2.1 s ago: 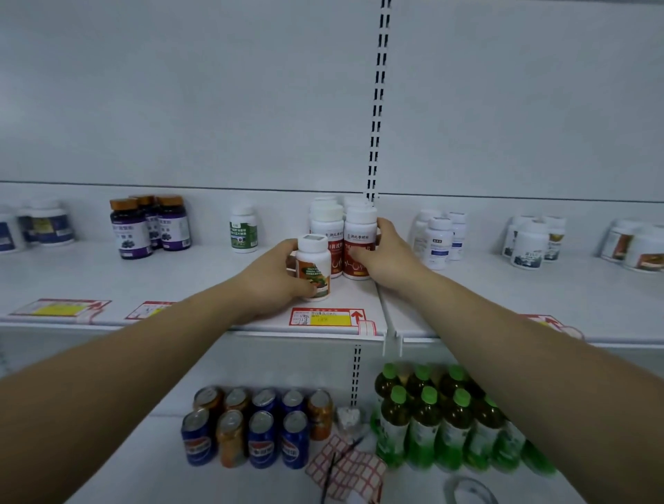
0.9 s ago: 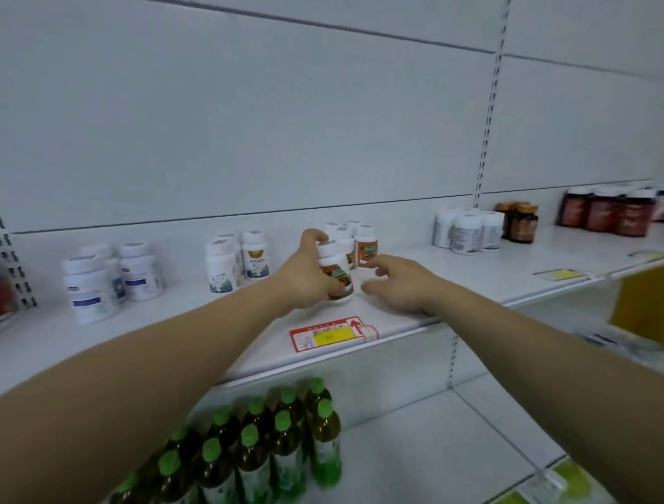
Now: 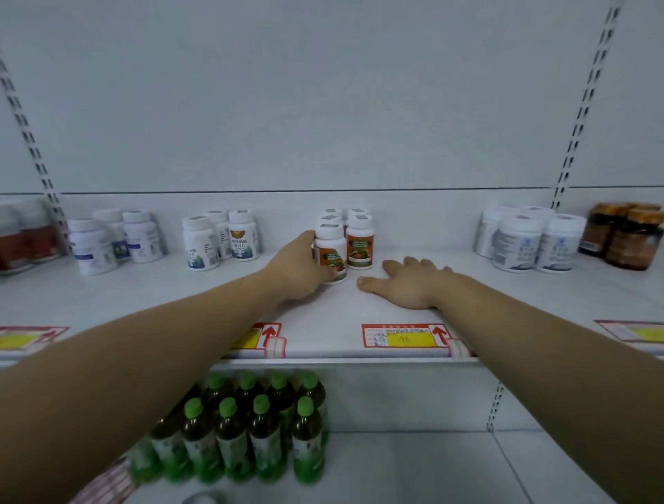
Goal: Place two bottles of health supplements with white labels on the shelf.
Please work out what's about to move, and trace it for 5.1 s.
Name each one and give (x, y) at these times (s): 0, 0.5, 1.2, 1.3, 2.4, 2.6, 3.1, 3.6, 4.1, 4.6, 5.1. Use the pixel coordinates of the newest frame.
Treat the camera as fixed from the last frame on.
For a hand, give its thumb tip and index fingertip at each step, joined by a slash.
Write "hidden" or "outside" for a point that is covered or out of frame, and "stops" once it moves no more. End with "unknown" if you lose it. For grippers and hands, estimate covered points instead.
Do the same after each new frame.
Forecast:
left hand: (340, 270)/(326, 238) (296, 262)/(281, 228) outside outside outside outside outside outside outside outside outside
right hand: (357, 280)/(385, 262) (331, 218)/(356, 189) outside outside outside outside outside outside outside outside outside

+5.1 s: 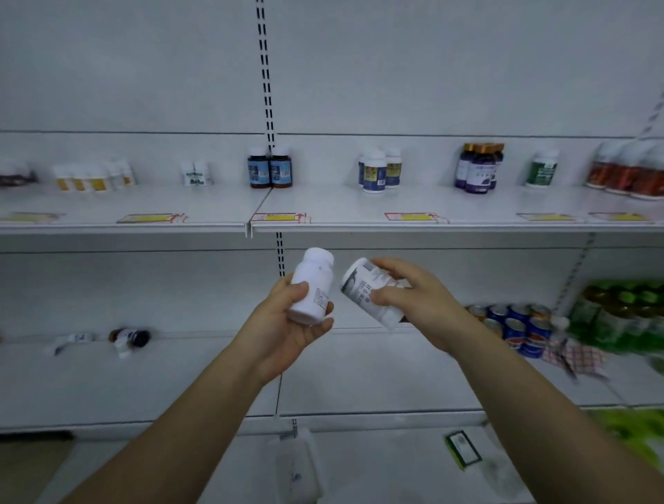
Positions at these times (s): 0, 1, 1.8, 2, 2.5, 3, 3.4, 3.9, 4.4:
white bottle with blue-striped label: (311, 286) (366, 225) (570, 209) outside outside outside outside outside outside
wide white jar with grey label: (372, 292) (434, 254) (657, 213) outside outside outside outside outside outside
left hand: (308, 284)/(316, 272) (343, 208)/(366, 210) (581, 201)/(600, 199) outside outside outside outside outside outside
right hand: (368, 291)/(367, 258) (419, 221)/(440, 202) outside outside outside outside outside outside outside

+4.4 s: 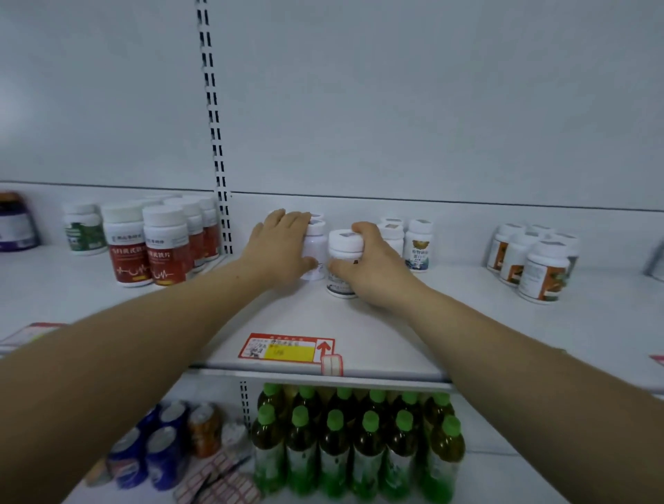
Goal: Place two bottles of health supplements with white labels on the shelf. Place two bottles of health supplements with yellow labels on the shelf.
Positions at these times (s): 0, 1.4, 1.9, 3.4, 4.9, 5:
wide white jar with grey label: (344, 263) outside outside hidden hidden hidden
left hand: (318, 259)/(306, 208) outside outside outside outside outside
right hand: (330, 258)/(350, 222) outside outside outside outside outside

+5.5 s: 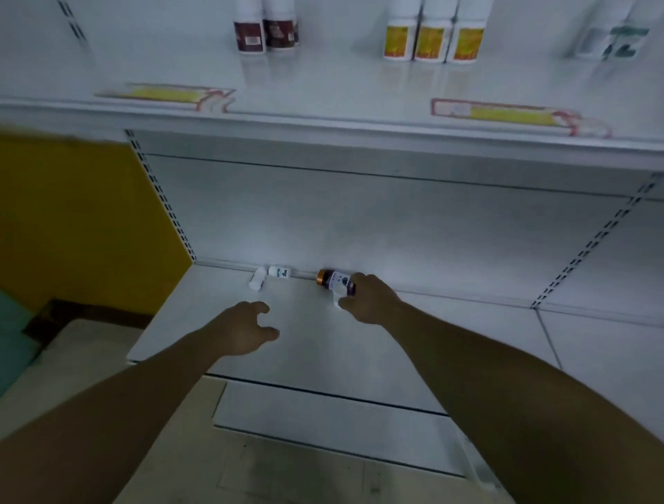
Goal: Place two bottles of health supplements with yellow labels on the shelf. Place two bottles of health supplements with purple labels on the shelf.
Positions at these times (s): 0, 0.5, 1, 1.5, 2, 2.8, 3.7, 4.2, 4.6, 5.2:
small white bottle with maroon label: (258, 279) (258, 279) (257, 290) (179, 309) (26, 59) (268, 25) (272, 18) stops
small white bottle with yellow label: (339, 297) (339, 297) (323, 300) (301, 297) (363, 51) (402, 38) (400, 28) stops
left hand: (281, 330)/(267, 305) (278, 294)/(264, 268) (253, 288)/(256, 274) (160, 304)/(171, 251) unknown
right hand: (337, 300)/(352, 285) (331, 302)/(337, 285) (324, 294)/(316, 291) (300, 290)/(273, 286) unknown

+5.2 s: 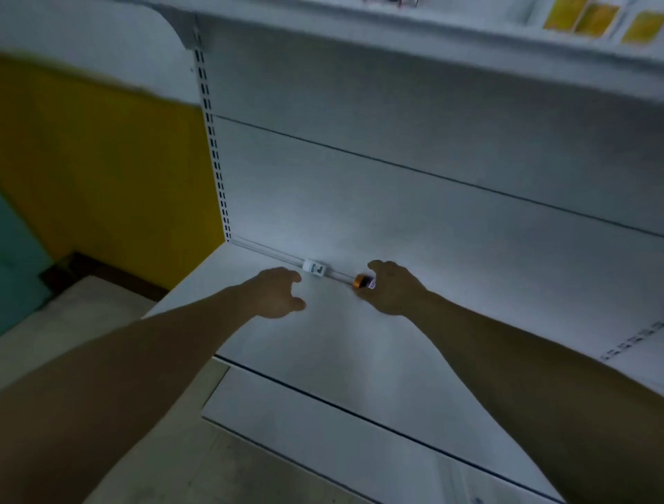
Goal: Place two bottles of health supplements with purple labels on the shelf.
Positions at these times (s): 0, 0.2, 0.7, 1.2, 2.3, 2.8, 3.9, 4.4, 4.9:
small white bottle with green label: (314, 268) (314, 268) (319, 273) (319, 315) hidden outside outside outside outside
purple bottle with orange cap: (368, 283) (367, 287) (370, 305) (401, 358) hidden hidden outside hidden hidden
left hand: (308, 301)/(298, 272) (316, 287)/(308, 261) (322, 278)/(316, 268) (323, 305)/(340, 283) unknown
right hand: (355, 289)/(371, 263) (362, 302)/(370, 274) (362, 310)/(369, 297) (375, 369)/(382, 312) unknown

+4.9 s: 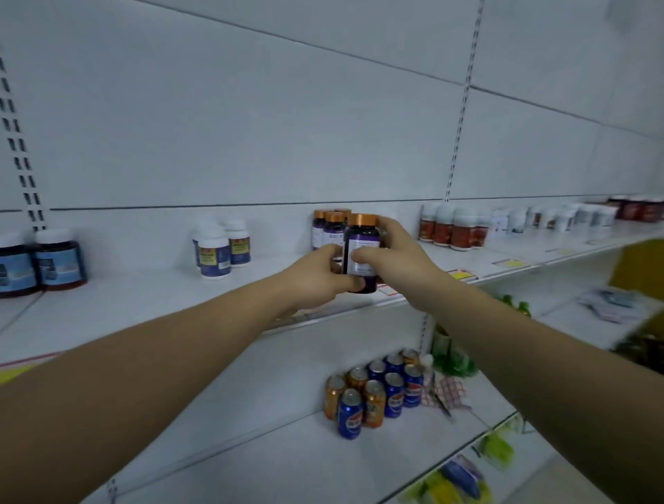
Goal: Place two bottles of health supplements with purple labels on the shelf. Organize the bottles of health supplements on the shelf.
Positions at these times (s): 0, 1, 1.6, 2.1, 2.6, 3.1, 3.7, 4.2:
purple bottle with orange cap: (361, 254) (379, 236) (382, 235) (373, 233) (367, 245) hidden hidden hidden
left hand: (363, 283)/(358, 258) (367, 273)/(342, 261) (366, 270)/(343, 261) (365, 271)/(342, 261) (296, 259)/(277, 244) outside unknown
right hand: (352, 254)/(358, 221) (364, 233)/(356, 209) (364, 239)/(359, 212) (354, 239)/(351, 211) (302, 204)/(299, 179) outside unknown

